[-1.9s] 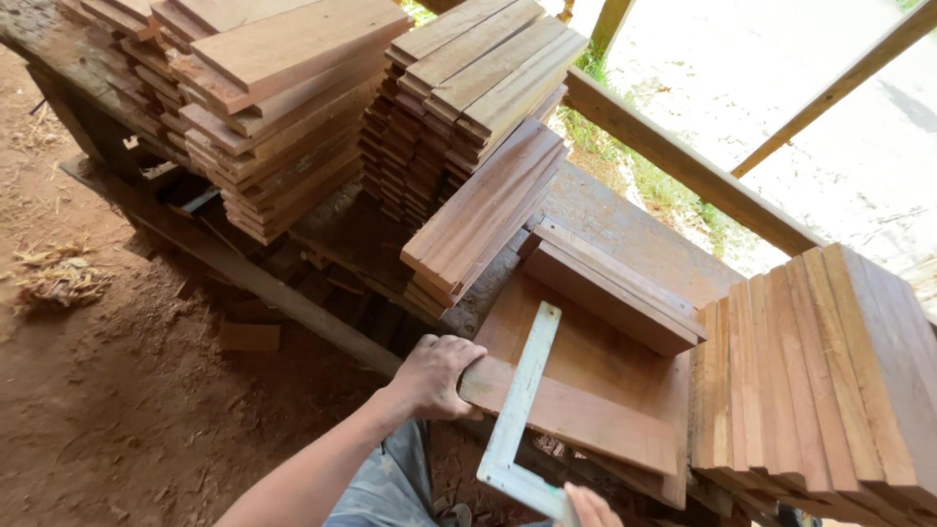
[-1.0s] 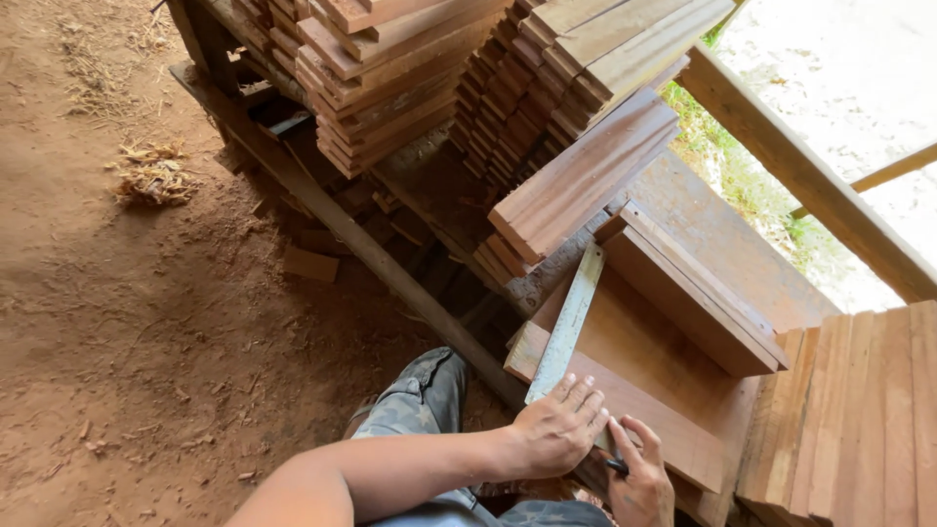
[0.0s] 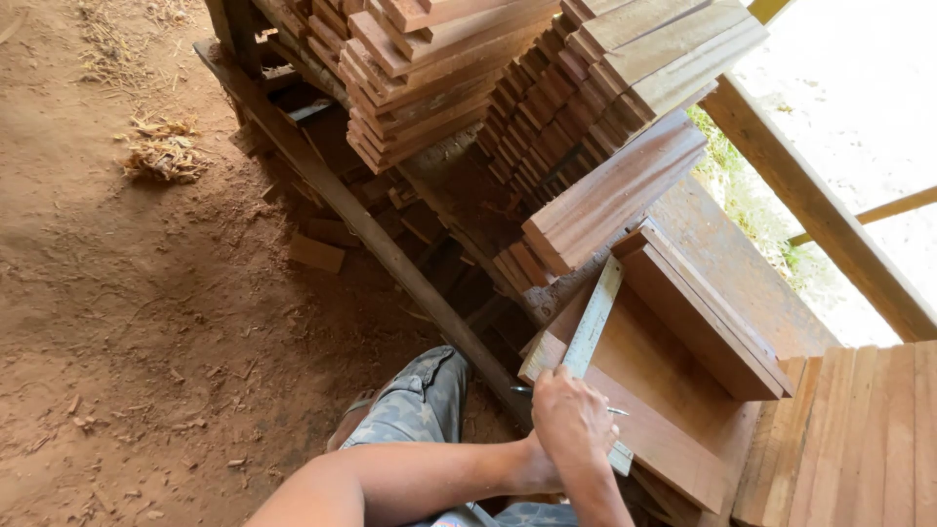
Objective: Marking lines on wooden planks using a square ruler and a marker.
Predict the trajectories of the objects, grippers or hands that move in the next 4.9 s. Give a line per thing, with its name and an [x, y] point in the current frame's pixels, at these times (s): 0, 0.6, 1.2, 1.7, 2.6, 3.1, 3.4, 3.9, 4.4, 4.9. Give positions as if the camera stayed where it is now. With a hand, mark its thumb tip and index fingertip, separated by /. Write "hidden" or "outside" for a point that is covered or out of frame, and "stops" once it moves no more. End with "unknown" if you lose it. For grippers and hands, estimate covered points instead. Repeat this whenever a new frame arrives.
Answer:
black and silver marker pen: [571, 400] [694, 441] [641, 490] [641, 498] [646, 504] [645, 402] [611, 368] [595, 360] stops
left hand: [594, 476]/[593, 484] [605, 449]/[623, 424] [614, 452]/[622, 424] [613, 457]/[625, 426] [612, 456]/[626, 427] [613, 455]/[624, 428] [606, 452]/[606, 449] stops
right hand: [552, 401]/[555, 396] [685, 431]/[703, 398] [622, 482]/[641, 453] [623, 491]/[641, 457] [618, 494]/[642, 461] [611, 404]/[615, 378] [584, 380]/[583, 373] [576, 380]/[580, 372] [578, 378]/[580, 368] [577, 374]/[583, 364]

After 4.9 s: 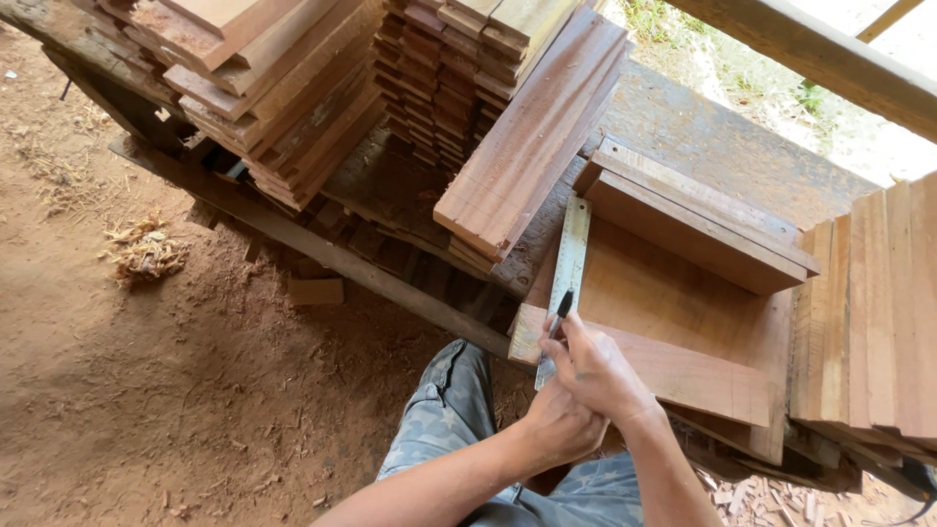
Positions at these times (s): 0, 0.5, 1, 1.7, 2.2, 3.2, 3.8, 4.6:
metal square ruler: [564, 293] [568, 301] [568, 302] [567, 307] [560, 304] [552, 299] [543, 310] [544, 315]
black and silver marker pen: [559, 316] [566, 274] [586, 283] [698, 379] [659, 435] [672, 392] [746, 275] [714, 338]
short reddish wooden plank: [643, 369] [643, 369] [643, 369] [643, 369] [643, 369] [647, 379] [636, 385] [626, 378]
left hand: [602, 410]/[600, 405] [615, 412]/[622, 400] [614, 414]/[617, 402] [613, 405]/[618, 389] [607, 409]/[616, 379] [597, 404]/[604, 374] [591, 418]/[594, 387] [587, 405]/[590, 392]
right hand: [546, 345]/[550, 332] [559, 301]/[566, 292] [566, 308]/[573, 293] [661, 381]/[658, 373] [627, 439]/[646, 414] [618, 426]/[658, 368] [700, 284]/[748, 250] [676, 349]/[696, 314]

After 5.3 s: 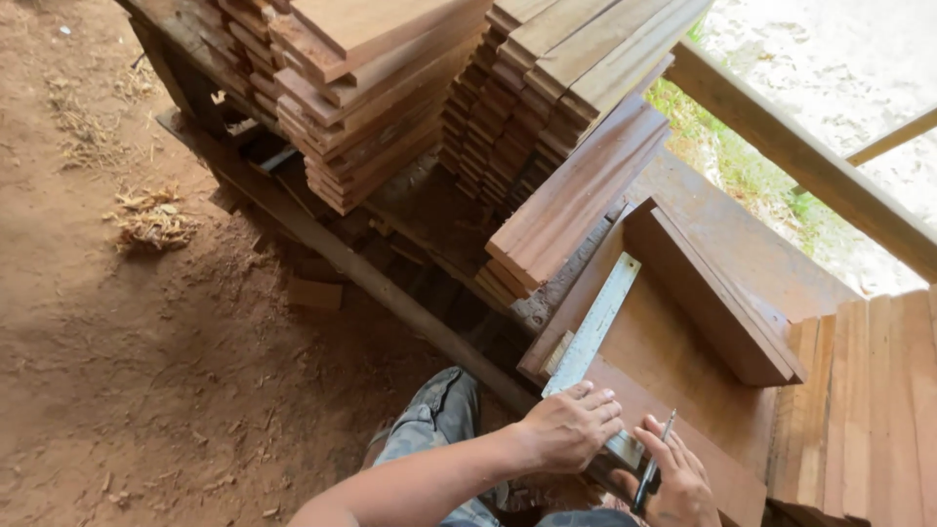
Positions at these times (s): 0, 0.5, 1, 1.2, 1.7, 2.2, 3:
black and silver marker pen: [654, 463] [650, 465] [649, 467] [650, 466] [650, 466] [696, 426] [592, 340]
right hand: [615, 482]/[641, 433] [619, 473]/[636, 439] [618, 475]/[635, 440] [618, 474]/[635, 441] [619, 474]/[634, 440] [671, 406]/[660, 384] [567, 361]/[569, 356]

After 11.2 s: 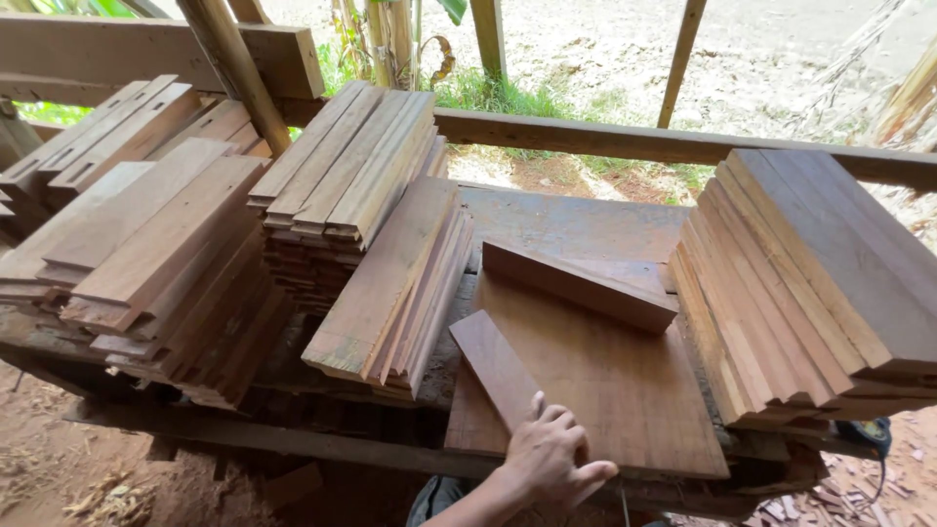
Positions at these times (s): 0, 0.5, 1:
short reddish wooden plank: [505, 384] [484, 423] [542, 420]
left hand: [614, 466]/[577, 458] [518, 415]/[474, 362] [541, 445]/[585, 428]

